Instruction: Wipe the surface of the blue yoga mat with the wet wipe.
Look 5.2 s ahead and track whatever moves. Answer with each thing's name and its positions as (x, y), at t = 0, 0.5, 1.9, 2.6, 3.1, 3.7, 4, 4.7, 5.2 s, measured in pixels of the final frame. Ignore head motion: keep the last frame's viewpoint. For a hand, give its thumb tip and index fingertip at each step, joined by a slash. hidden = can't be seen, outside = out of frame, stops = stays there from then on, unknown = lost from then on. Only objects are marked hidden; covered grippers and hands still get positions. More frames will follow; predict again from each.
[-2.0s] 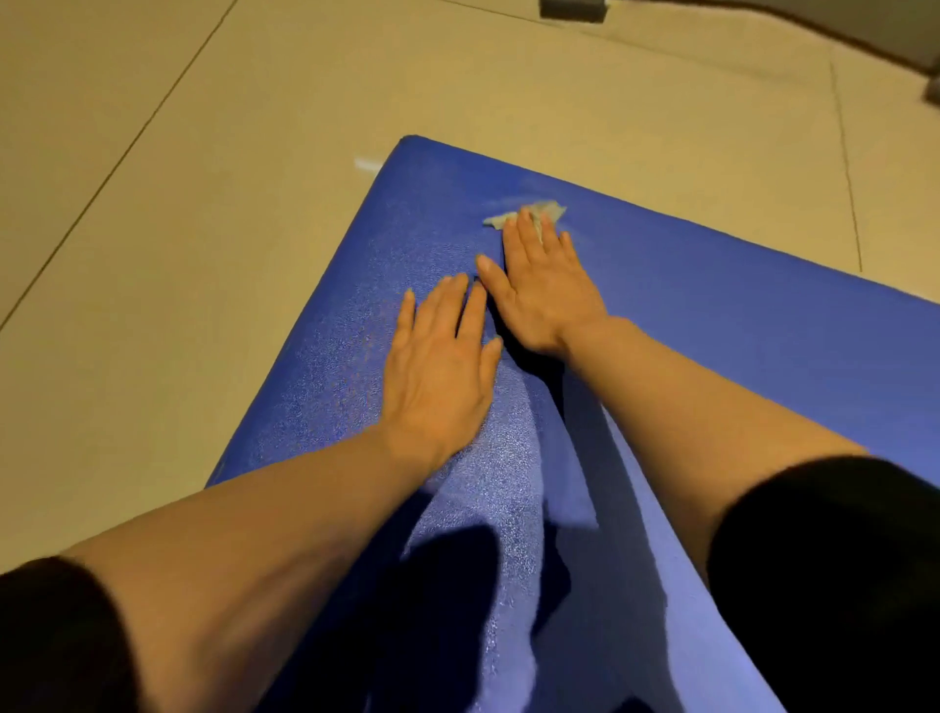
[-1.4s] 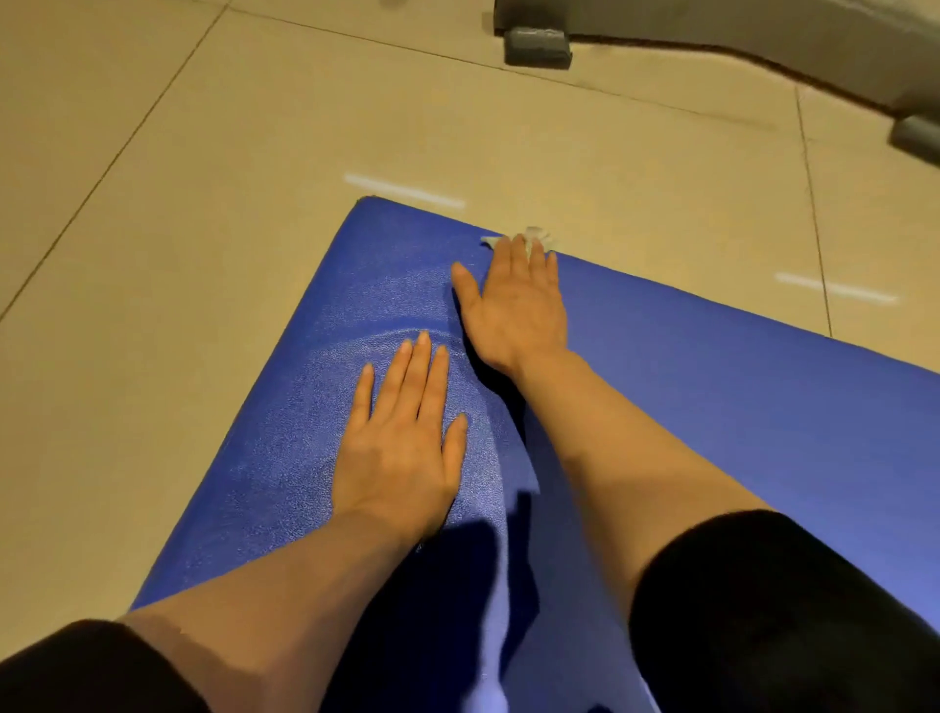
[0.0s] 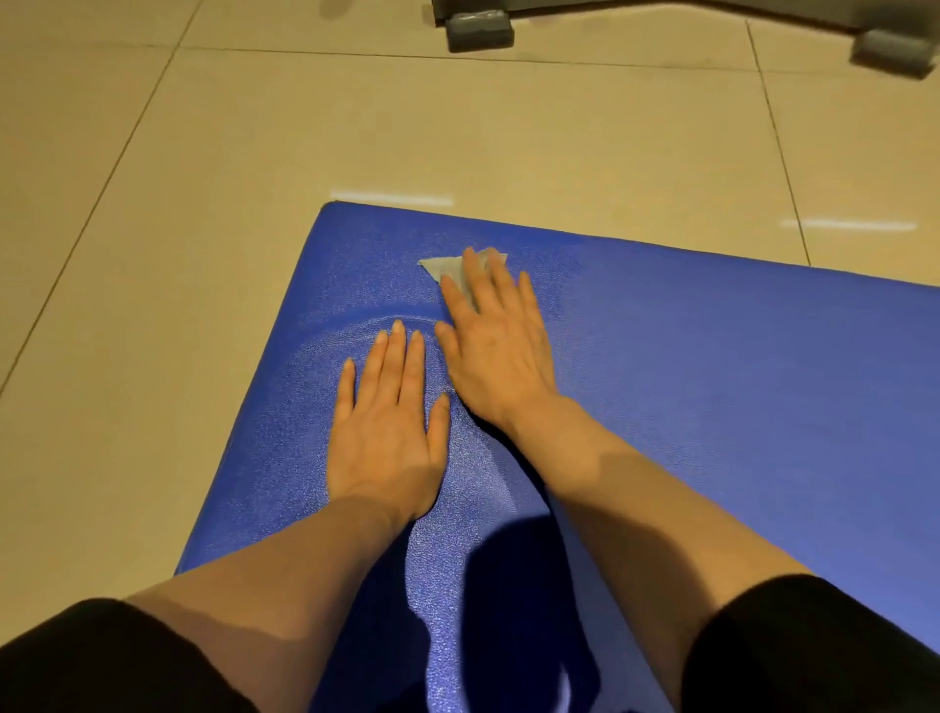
crumpled white wet wipe: (461, 269) (469, 289) (465, 386) (526, 491) (462, 541) (469, 632) (433, 660) outside outside
left hand: (443, 392)/(413, 330) (436, 395)/(409, 331) (488, 457)/(475, 390) (517, 575)/(511, 489) (478, 629)/(454, 537) outside/(473, 631) outside/(424, 647) outside outside
right hand: (438, 321)/(450, 270) (421, 364)/(453, 299) (515, 579)/(547, 479) (545, 622)/(577, 530) (541, 684)/(579, 583) outside/(574, 626) outside/(569, 650) outside outside

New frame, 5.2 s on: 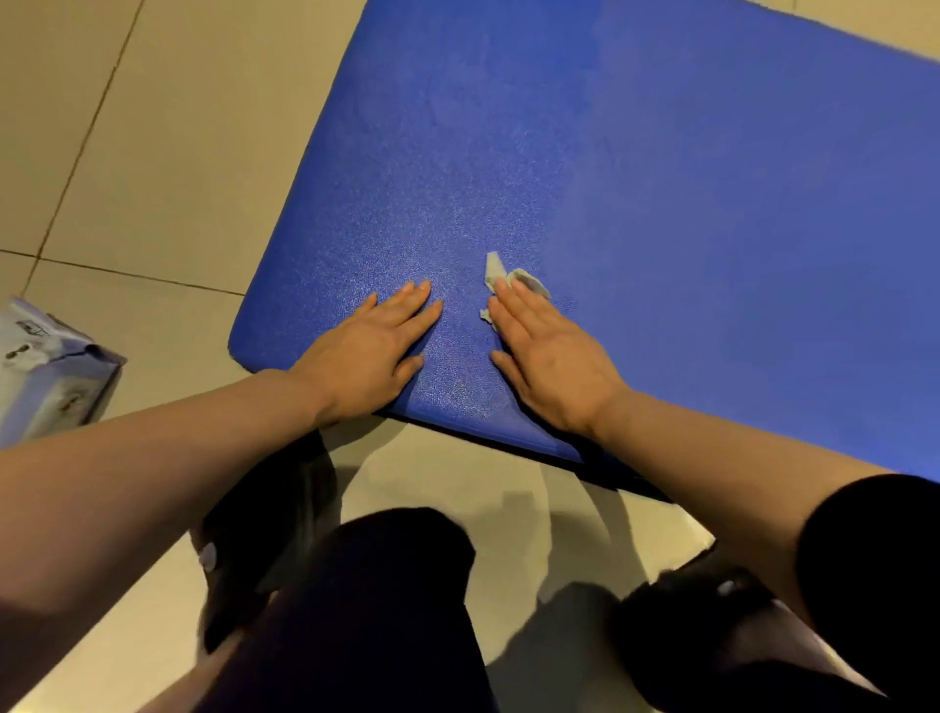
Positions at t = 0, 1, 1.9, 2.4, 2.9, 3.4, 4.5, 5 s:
crumpled white wet wipe: (507, 285) (575, 408) (575, 359) (586, 336) (599, 295) (568, 255) (566, 210) (555, 214)
left hand: (425, 351)/(440, 289) (463, 377)/(496, 326) (473, 385)/(509, 331) (466, 394)/(499, 342) (482, 341)/(493, 319) (496, 312)/(503, 263) (495, 314)/(515, 253) (497, 310)/(512, 254)
right hand: (491, 346)/(497, 296) (518, 472)/(553, 420) (499, 406)/(552, 365) (512, 386)/(562, 343) (522, 340)/(575, 309) (503, 309)/(546, 273) (572, 255)/(558, 208) (529, 290)/(548, 235)

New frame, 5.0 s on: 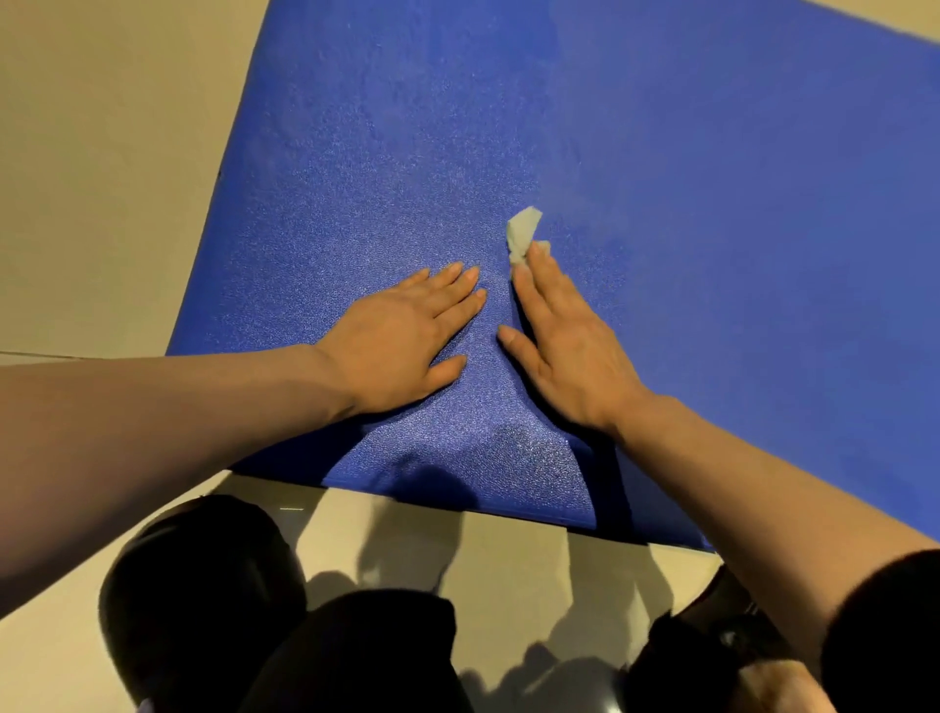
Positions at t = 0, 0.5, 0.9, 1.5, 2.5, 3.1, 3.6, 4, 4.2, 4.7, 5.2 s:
crumpled white wet wipe: (524, 238) (524, 239) (528, 171) (600, 71) outside outside outside outside outside outside outside
left hand: (466, 354)/(478, 284) (463, 356)/(468, 297) (470, 199)/(477, 156) (475, 203)/(476, 144) (496, 63)/(492, 1) (498, 58)/(483, 19) (497, 62)/(485, 15) (497, 62)/(482, 15) (499, 61)/(484, 14) stops
right hand: (500, 327)/(518, 260) (506, 328)/(524, 268) (506, 247)/(533, 192) (545, 119)/(590, 86) (535, 46)/(554, 14) outside outside outside outside (575, 33)/(575, 7) outside

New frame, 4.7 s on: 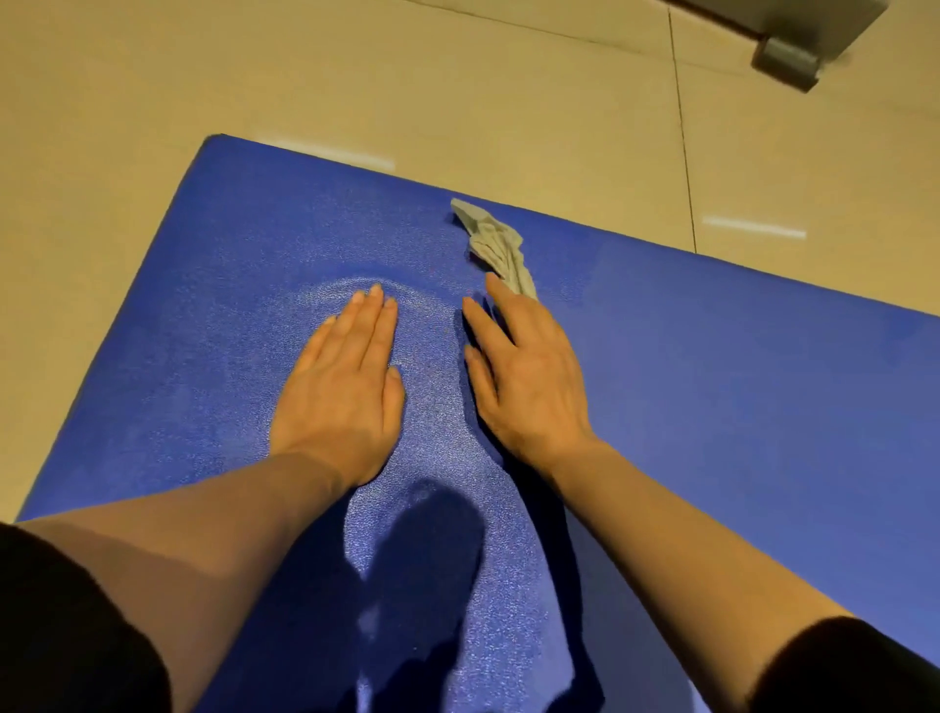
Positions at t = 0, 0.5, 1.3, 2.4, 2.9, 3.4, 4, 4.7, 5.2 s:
crumpled white wet wipe: (496, 245) (511, 256) (481, 326) (508, 432) (510, 528) (510, 595) outside outside outside
left hand: (395, 363)/(384, 302) (389, 364)/(381, 300) (392, 363)/(382, 299) (385, 357)/(375, 291) (426, 467)/(438, 396) (435, 673)/(467, 557) outside outside outside
right hand: (472, 341)/(476, 302) (533, 278)/(531, 274) (480, 345)/(480, 335) (430, 516)/(478, 440) (445, 631)/(484, 525) outside/(497, 587) outside outside outside

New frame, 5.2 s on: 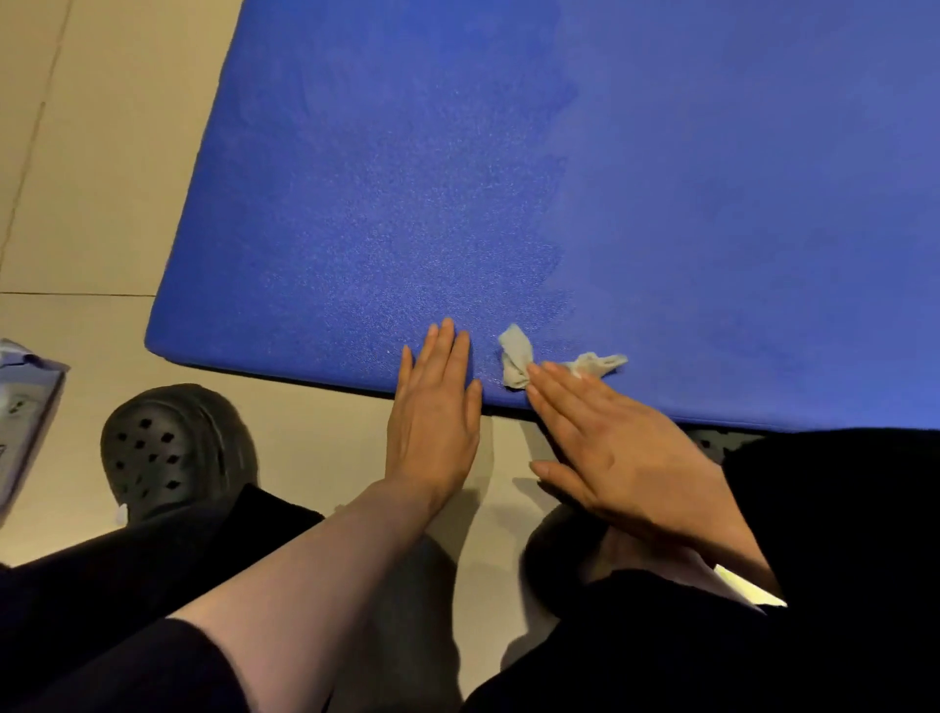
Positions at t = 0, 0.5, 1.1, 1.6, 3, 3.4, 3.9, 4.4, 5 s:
crumpled white wet wipe: (546, 365) (578, 362) (562, 346) (549, 302) (548, 136) (568, 67) (562, 39) outside outside
left hand: (471, 373)/(459, 324) (468, 384)/(460, 330) (481, 337)/(462, 286) (493, 324)/(481, 266) (504, 208)/(486, 161) (530, 170)/(520, 122) (532, 103)/(529, 52) (537, 92)/(520, 53) (540, 90)/(525, 46)
right hand: (534, 454)/(551, 399) (567, 447)/(557, 357) (545, 422)/(543, 351) (513, 370)/(537, 300) (523, 204)/(536, 165) (540, 125)/(553, 89) (537, 94)/(547, 66) (541, 13)/outside outside

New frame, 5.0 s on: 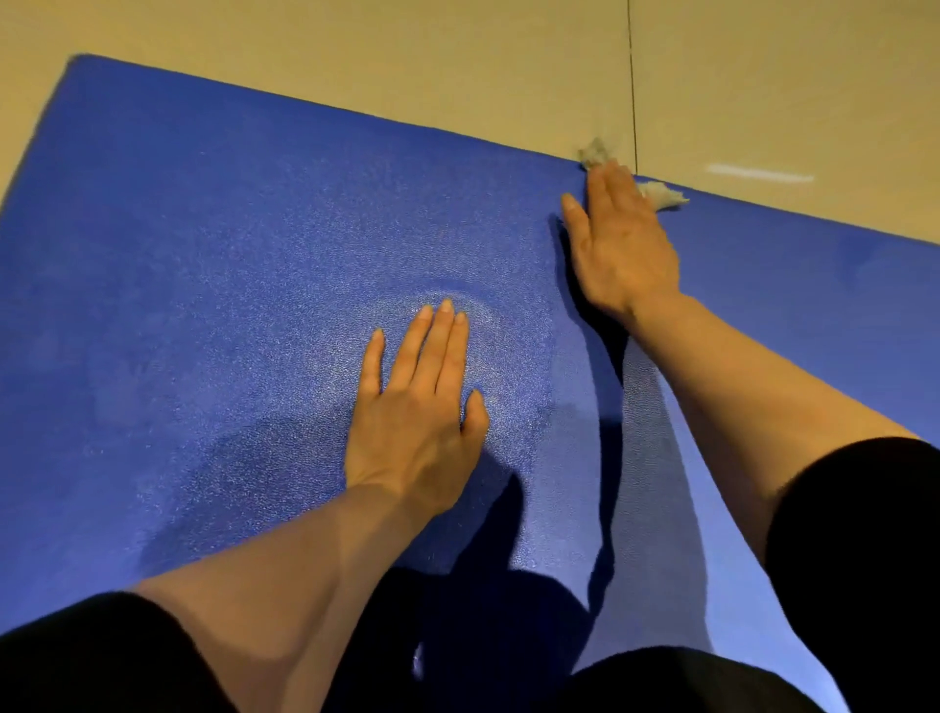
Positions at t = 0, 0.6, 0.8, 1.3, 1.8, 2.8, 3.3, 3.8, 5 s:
crumpled white wet wipe: (623, 176) (616, 185) (507, 206) (593, 240) (526, 272) (501, 328) (563, 311) (640, 332) (598, 518)
left hand: (467, 387)/(449, 312) (467, 387)/(447, 314) (473, 386)/(449, 315) (476, 389)/(456, 314) (469, 385)/(447, 314) (472, 387)/(450, 314) (477, 383)/(455, 310) (474, 384)/(452, 312) (496, 646)/(488, 523)
right hand: (565, 202)/(596, 163) (533, 209)/(578, 180) (471, 272)/(497, 211) (549, 298)/(578, 242) (515, 314)/(518, 275) (513, 343)/(518, 338) (568, 326)/(573, 321) (640, 327)/(649, 347) (613, 549)/(591, 537)

